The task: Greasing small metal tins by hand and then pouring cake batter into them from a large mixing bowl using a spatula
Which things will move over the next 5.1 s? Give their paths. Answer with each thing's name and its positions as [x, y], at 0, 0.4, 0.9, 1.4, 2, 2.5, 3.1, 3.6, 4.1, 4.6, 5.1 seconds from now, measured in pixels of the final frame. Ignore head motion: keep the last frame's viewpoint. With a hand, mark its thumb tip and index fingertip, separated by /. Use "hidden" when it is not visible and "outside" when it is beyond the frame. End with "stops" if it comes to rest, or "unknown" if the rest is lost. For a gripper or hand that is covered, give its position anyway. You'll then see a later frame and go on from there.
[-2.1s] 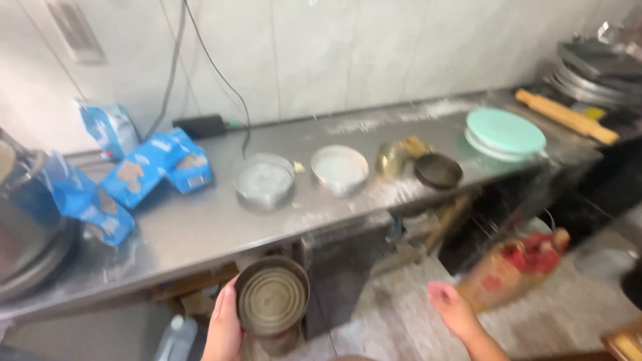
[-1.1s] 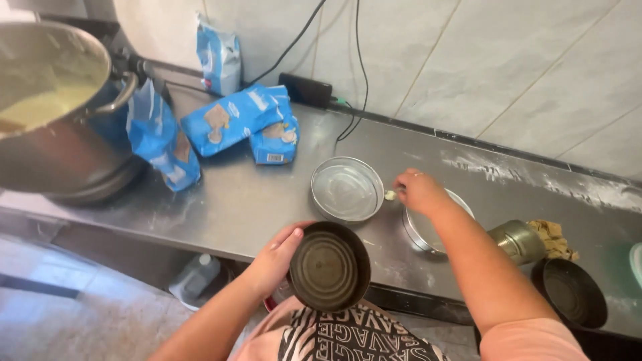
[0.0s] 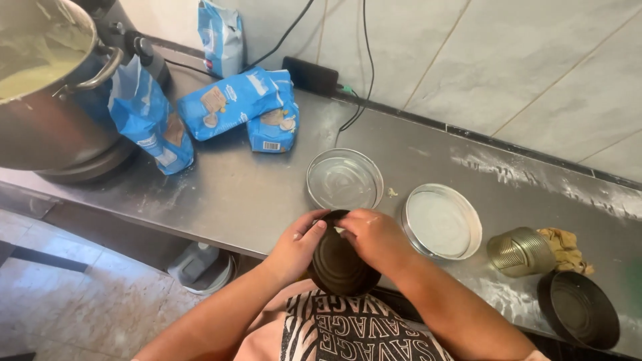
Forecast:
dark shallow round tin: [343, 257] [340, 249] [341, 247] [371, 223] [395, 257] [391, 267] [409, 156] [420, 153] stops
dark shallow round tin: [579, 310] [579, 310] [579, 310] [579, 310] [579, 310] [579, 310] [579, 310] [572, 306] [572, 313] [465, 303] [411, 343]
small lump of butter: [339, 230] hidden hidden hidden [413, 241] [370, 299] outside [555, 310] hidden hidden hidden
left hand: [324, 219]/[332, 209] [316, 214]/[328, 206] [335, 210]/[341, 199] [362, 204]/[369, 184] [385, 257]/[399, 225] [376, 238]/[391, 224] [399, 141]/[388, 135] [447, 173]/[424, 148] [548, 309]/[534, 270] [453, 264]/[467, 253] [437, 278]/[434, 282]
right hand: [341, 233]/[340, 229] [347, 275]/[330, 273] [359, 257]/[367, 261] [343, 250]/[338, 244] [447, 247]/[420, 231] [418, 288]/[368, 270] outside [524, 310]/[532, 294] [531, 328]/[532, 318] [444, 350]/[450, 344] [445, 350]/[419, 308]

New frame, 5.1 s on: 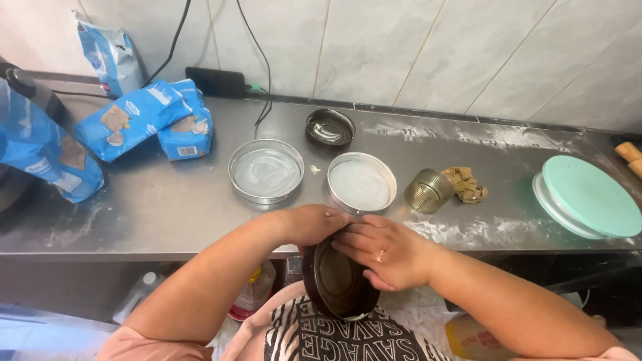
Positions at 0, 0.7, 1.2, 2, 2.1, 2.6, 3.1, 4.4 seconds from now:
dark shallow round tin: [341, 278] [360, 201] [372, 195] [389, 145] [390, 150] [393, 143] stops
ribbed gold tin can: [428, 191] [428, 191] [428, 191] [428, 191] [430, 192] [435, 196] [391, 241] [381, 234]
small lump of butter: hidden [357, 234] [397, 217] [452, 194] hidden hidden hidden hidden
left hand: [349, 215]/[354, 224] [344, 181]/[347, 163] [354, 196]/[360, 170] [379, 131]/[374, 123] [378, 135]/[370, 128] [403, 195]/[394, 162] [370, 241]/[399, 204] [354, 269]/[353, 189]
right hand: [368, 272]/[339, 245] [371, 242]/[355, 227] [379, 195]/[351, 183] [442, 214]/[452, 190] [426, 214]/[434, 191] [425, 220]/[434, 220] [409, 283]/[403, 257] [377, 271]/[368, 254]

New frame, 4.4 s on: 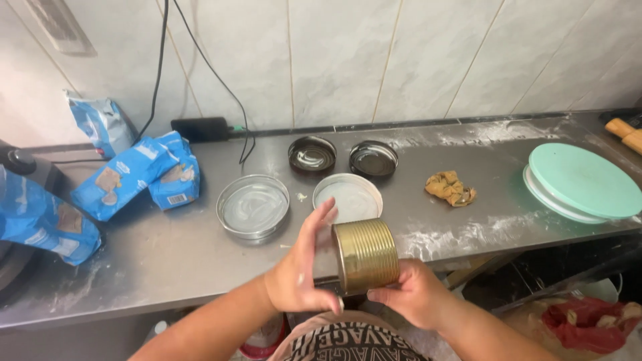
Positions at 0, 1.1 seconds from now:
ribbed gold tin can: [365, 256] [349, 251]
left hand: [331, 298]/[326, 216] [331, 257]/[340, 264]
right hand: [366, 293]/[354, 277] [411, 237]/[364, 228]

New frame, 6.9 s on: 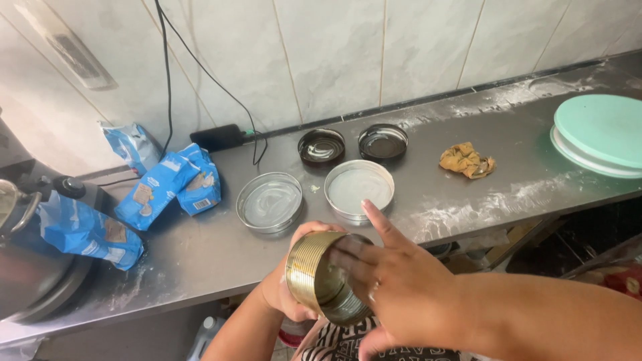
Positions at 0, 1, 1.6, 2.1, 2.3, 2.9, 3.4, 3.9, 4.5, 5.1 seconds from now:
ribbed gold tin can: [329, 275] [330, 269] [336, 256] [337, 253] [328, 248] [312, 266] [306, 251] [309, 239] [320, 235] [322, 244]
left hand: [323, 311]/[319, 225] [322, 311]/[317, 226] [333, 285]/[317, 257] [334, 277]/[333, 286] [325, 269]/[318, 265] [287, 293]/[306, 215] [286, 281]/[303, 209] [289, 274]/[306, 203] [321, 274]/[305, 221] [305, 269]/[313, 208]
right hand: outside/[337, 268] [355, 297]/[322, 259] [354, 311]/[321, 296] [415, 232]/[356, 228] [403, 265]/[355, 248] [357, 257]/[332, 251] [352, 311]/[326, 287] [346, 303]/[322, 240] [333, 293]/[304, 261] [346, 269]/[339, 269]

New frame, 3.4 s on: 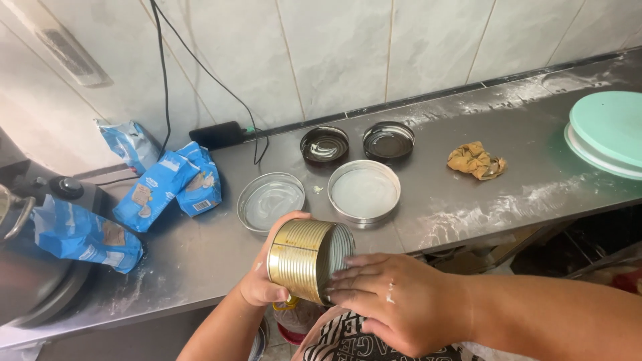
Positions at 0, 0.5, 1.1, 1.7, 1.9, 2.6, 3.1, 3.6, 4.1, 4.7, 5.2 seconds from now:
ribbed gold tin can: [310, 261] [314, 248] [325, 243] [328, 254] [329, 258] [345, 263] [336, 268] [344, 262] [341, 252] [268, 244] [234, 254]
left hand: [289, 294]/[307, 216] [292, 286]/[310, 209] [326, 283]/[309, 229] [309, 281]/[318, 214] [316, 297]/[308, 218] [337, 293]/[329, 269] [337, 311]/[321, 237] [331, 290]/[331, 254] [345, 284]/[323, 244] [261, 273]/[256, 234] [255, 273]/[208, 255]
right hand: [359, 324]/[331, 298] [351, 311]/[327, 246] [338, 307]/[308, 272] [352, 277]/[344, 277] [361, 291]/[359, 296] [375, 337]/[304, 292] [368, 346]/[340, 271] [370, 302]/[321, 294] [375, 294]/[329, 274] [365, 239]/[355, 217] [335, 170]/[328, 157]

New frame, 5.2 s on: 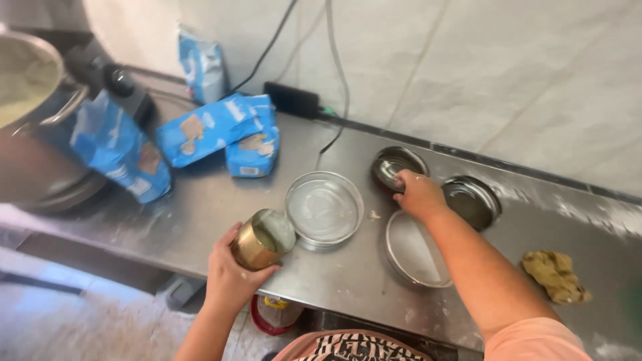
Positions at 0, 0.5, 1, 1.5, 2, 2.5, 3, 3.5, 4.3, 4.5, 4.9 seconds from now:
dark shallow round tin: [399, 168] [408, 181] outside outside outside [353, 301] [391, 286] [393, 276] [386, 290] [373, 278] [380, 281]
left hand: [276, 270]/[237, 226] [266, 280]/[226, 252] [300, 324]/[371, 293] outside [305, 333]/[338, 266] [324, 258]/[329, 227] [359, 284]/[366, 243] [365, 272]/[365, 241] [345, 250]/[356, 225] [336, 245]/[346, 221] [336, 254]/[345, 227]
right hand: [398, 197]/[398, 180] [415, 217]/[414, 201] outside [426, 337]/[381, 323] outside [366, 335]/[358, 328] [393, 335]/[355, 254] [468, 270]/[390, 227] [350, 351]/[362, 264] outside/[342, 275] outside/[345, 247]

